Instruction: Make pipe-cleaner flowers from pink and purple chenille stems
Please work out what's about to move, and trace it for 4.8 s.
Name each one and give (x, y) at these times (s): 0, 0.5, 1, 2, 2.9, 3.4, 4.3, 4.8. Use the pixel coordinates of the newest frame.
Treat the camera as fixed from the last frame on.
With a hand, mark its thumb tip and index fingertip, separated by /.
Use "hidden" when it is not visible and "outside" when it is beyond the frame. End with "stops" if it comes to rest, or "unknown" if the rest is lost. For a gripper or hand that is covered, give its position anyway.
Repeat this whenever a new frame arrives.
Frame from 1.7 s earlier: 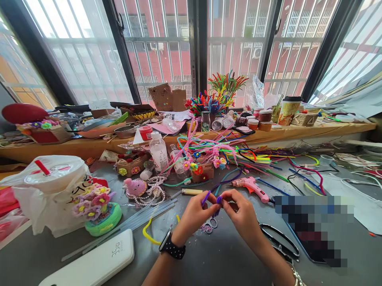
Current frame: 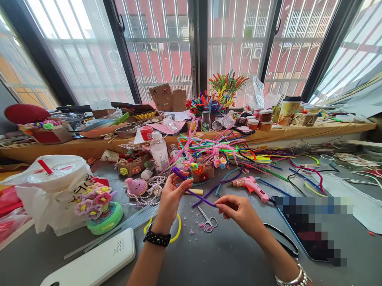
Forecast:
bunch of folded purple pipe cleaners: (185, 180) (182, 179) (180, 181) (185, 178) (199, 183) (200, 184) (197, 182) (197, 183)
left hand: (189, 180)/(183, 173) (186, 178)/(178, 170) (182, 177)/(175, 171) (192, 180)/(182, 170) (210, 188)/(200, 178) stops
right hand: (218, 205)/(215, 207) (220, 203)/(217, 203) (221, 207)/(218, 204) (234, 187)/(234, 185) (234, 186)/(230, 183) (226, 195)/(220, 193) (216, 206)/(215, 195) (220, 201)/(215, 196)

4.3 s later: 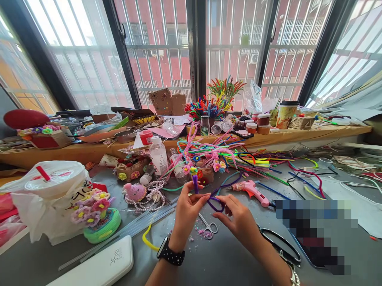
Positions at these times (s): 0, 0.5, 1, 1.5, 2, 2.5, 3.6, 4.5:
bunch of folded purple pipe cleaners: (196, 187) (197, 188) (196, 187) (194, 185) (216, 202) (218, 203) stops
left hand: (208, 195)/(200, 185) (209, 196)/(200, 186) (208, 195)/(199, 185) (202, 189)/(200, 187) (219, 207)/(219, 208) (222, 210)/(223, 217) (224, 211)/(225, 213) (226, 214)/(226, 214)
right hand: (216, 211)/(215, 200) (220, 206)/(215, 201) (221, 205)/(218, 203) (230, 199)/(222, 194) (225, 203)/(222, 200) (223, 202)/(217, 199) (225, 203)/(219, 201) (225, 203)/(219, 198)

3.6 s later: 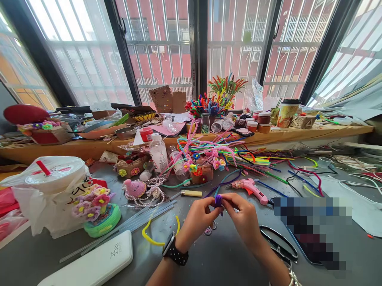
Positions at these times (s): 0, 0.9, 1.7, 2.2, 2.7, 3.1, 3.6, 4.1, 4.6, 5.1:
bunch of folded purple pipe cleaners: (218, 202) (219, 201) (219, 209) (192, 186) (195, 190) (203, 179) (210, 176) (193, 186) (199, 194) (196, 193)
single purple pipe cleaner: (209, 195) (209, 195) (209, 195) (209, 195) (209, 195) (209, 195) (209, 195) (209, 195) (214, 208) (212, 197)
left hand: (222, 207)/(224, 210) (225, 210)/(225, 210) (226, 218)/(224, 224) (196, 193)/(199, 191) (188, 203)/(196, 192) (201, 193)/(206, 183) (206, 189)/(212, 183) (189, 201)/(197, 191) (206, 213)/(208, 196) (200, 193)/(204, 198)
right hand: (224, 200)/(218, 198) (224, 200)/(218, 195) (222, 204)/(213, 199) (230, 194)/(227, 186) (246, 186)/(244, 180) (269, 179)/(269, 176) (269, 179)/(269, 175) (241, 186)/(238, 183) (220, 203)/(216, 201) (224, 198)/(221, 201)

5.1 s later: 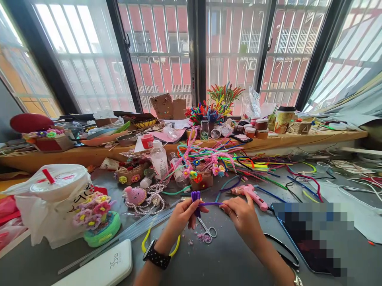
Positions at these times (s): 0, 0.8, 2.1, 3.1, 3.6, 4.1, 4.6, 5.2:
bunch of folded purple pipe cleaners: (196, 200) (202, 203) (212, 221) (218, 218) (216, 222) (211, 214) (212, 211) (211, 214)
left hand: (201, 200)/(205, 205) (207, 206)/(212, 209) (218, 218)/(220, 232) (222, 233)/(228, 242) (212, 215)/(214, 221) (217, 212)/(215, 226) (215, 213)/(216, 226) (212, 215)/(215, 228)
right hand: (224, 204)/(221, 208) (220, 212)/(217, 215) (220, 215)/(210, 200) (226, 209)/(216, 201) (223, 212)/(214, 204) (218, 217)/(212, 201) (219, 214)/(218, 218) (215, 221)/(206, 209)

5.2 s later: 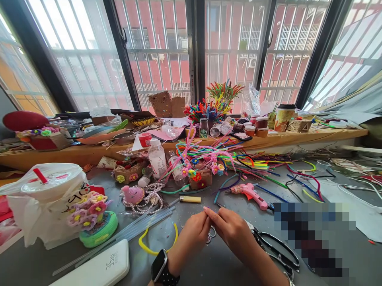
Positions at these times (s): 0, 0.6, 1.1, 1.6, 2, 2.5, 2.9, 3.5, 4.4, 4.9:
bunch of folded purple pipe cleaners: (210, 213) (209, 217) (212, 213) (215, 220) (213, 224) (208, 227) (207, 234) (208, 221) (212, 224) (211, 223)
left hand: (211, 215)/(213, 228) (209, 219)/(207, 227) (206, 216)/(209, 220) (211, 218)/(213, 230) (212, 224)/(213, 229) (210, 223)/(205, 238) (207, 226)/(204, 244) (206, 215)/(206, 223) (207, 223)/(210, 227) (208, 223)/(211, 228)
right hand: (214, 220)/(205, 208) (216, 218)/(210, 215) (215, 214)/(213, 219) (217, 214)/(216, 229) (216, 223)/(218, 232) (210, 235)/(213, 237) (213, 237)/(214, 239) (213, 223)/(210, 225) (211, 227)/(212, 229) (210, 225)/(212, 230)

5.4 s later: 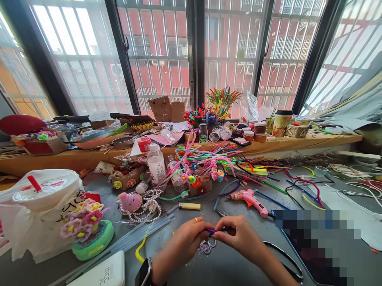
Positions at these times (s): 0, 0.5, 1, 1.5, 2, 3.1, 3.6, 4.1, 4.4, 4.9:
bunch of folded purple pipe cleaners: (211, 231) (209, 230) (207, 235) (205, 245) (209, 234) (210, 238) (209, 241) (207, 242) (207, 233) (209, 223)
left hand: (208, 232)/(214, 234) (206, 224)/(203, 238) (208, 227)/(201, 246) (208, 234)/(200, 256) (210, 229)/(209, 230) (208, 235)/(210, 242) (207, 237)/(210, 247) (206, 238)/(207, 250) (208, 237)/(204, 248) (203, 226)/(208, 213)
right hand: (212, 235)/(215, 238) (215, 226)/(214, 235) (211, 238)/(213, 243) (211, 249)/(213, 250) (214, 236)/(214, 241) (211, 241)/(213, 246) (211, 244)/(211, 247) (211, 242)/(213, 247) (215, 233)/(214, 237) (217, 223)/(216, 227)

